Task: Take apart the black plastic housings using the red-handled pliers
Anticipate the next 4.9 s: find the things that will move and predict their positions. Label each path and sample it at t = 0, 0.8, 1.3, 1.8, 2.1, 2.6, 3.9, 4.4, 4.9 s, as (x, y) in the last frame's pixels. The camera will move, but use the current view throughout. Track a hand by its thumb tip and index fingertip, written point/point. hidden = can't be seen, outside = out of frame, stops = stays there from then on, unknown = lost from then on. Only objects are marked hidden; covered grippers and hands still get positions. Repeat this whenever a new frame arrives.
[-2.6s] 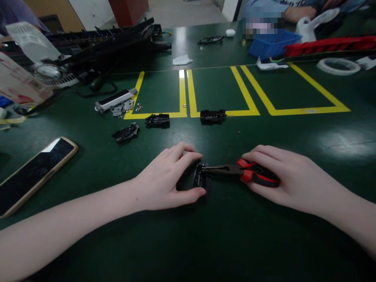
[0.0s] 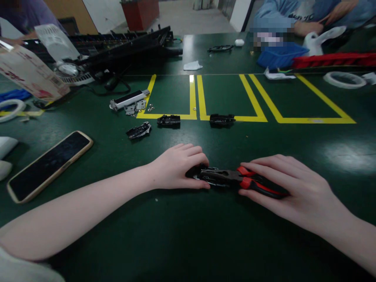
red-handled pliers: (243, 179) (246, 178) (245, 176) (247, 177) (246, 175) (246, 173) stops
left hand: (211, 188)/(206, 168) (210, 186)/(210, 170) (210, 183)/(211, 169) (213, 186)/(212, 169) (213, 183)/(211, 167) (211, 181)/(210, 165) (210, 177)/(212, 164) stops
right hand: (247, 190)/(239, 168) (249, 189)/(245, 168) (247, 186)/(243, 166) (247, 186)/(246, 166) (247, 184)/(246, 164) (246, 182)/(245, 164) (246, 182)/(243, 164) stops

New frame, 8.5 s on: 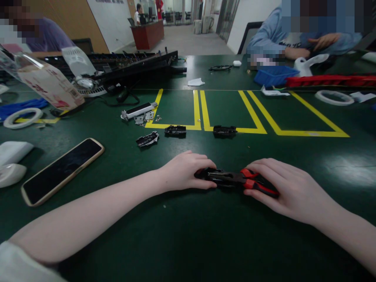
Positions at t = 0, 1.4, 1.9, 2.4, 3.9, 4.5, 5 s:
red-handled pliers: (246, 179) (247, 179) (247, 179) (249, 180) (256, 175) (271, 163) (254, 176)
left hand: (215, 186)/(215, 172) (215, 186)/(216, 172) (215, 186)/(216, 172) (216, 186)/(215, 173) (215, 186)/(215, 174) (215, 195)/(209, 169) (213, 203)/(199, 175)
right hand: (246, 189)/(244, 172) (248, 190)/(246, 172) (247, 190)/(245, 172) (249, 190)/(247, 172) (255, 186)/(251, 170) (270, 173)/(259, 163) (255, 186)/(246, 163)

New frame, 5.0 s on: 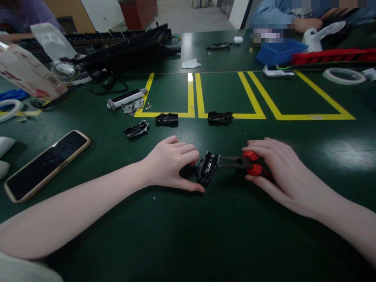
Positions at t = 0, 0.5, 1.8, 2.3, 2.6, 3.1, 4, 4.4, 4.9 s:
red-handled pliers: (248, 164) (249, 173) (236, 176) (239, 175) (239, 177) (237, 176) (237, 173) (237, 172) (240, 171)
left hand: (205, 193)/(191, 165) (208, 194)/(214, 152) (210, 196)/(208, 156) (209, 194)/(208, 155) (210, 194)/(208, 155) (210, 194)/(208, 155) (210, 191)/(210, 154) (210, 196)/(215, 151) (210, 191)/(213, 153)
right hand: (249, 174)/(242, 151) (242, 185)/(241, 166) (233, 188)/(224, 162) (235, 187)/(232, 168) (235, 188)/(233, 169) (233, 188)/(233, 170) (244, 174)/(238, 164) (244, 172)/(238, 163) (246, 171)/(239, 163)

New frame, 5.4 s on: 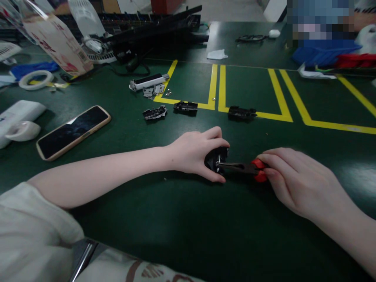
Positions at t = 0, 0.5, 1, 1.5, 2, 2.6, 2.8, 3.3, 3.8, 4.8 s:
right hand: (264, 167)/(257, 161) (264, 167)/(255, 161) (268, 167)/(260, 161) (263, 166)/(253, 163) (268, 166)/(258, 161) (267, 167)/(253, 162) (271, 163)/(259, 158) (254, 180)/(259, 159) stops

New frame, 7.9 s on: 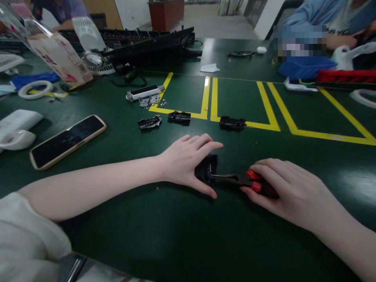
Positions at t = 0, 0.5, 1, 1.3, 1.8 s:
red-handled pliers: (251, 181) (260, 175) (254, 185) (255, 191) (251, 191)
black plastic housing: (207, 169) (206, 174) (201, 180) (198, 185) (202, 184)
left hand: (214, 200)/(222, 146) (206, 191)/(219, 162) (206, 206)/(206, 165) (197, 203)/(213, 172) (208, 201)/(200, 176)
right hand: (248, 188)/(249, 174) (256, 183)/(257, 175) (251, 194)/(251, 179) (252, 200)/(251, 182) (247, 199)/(247, 184)

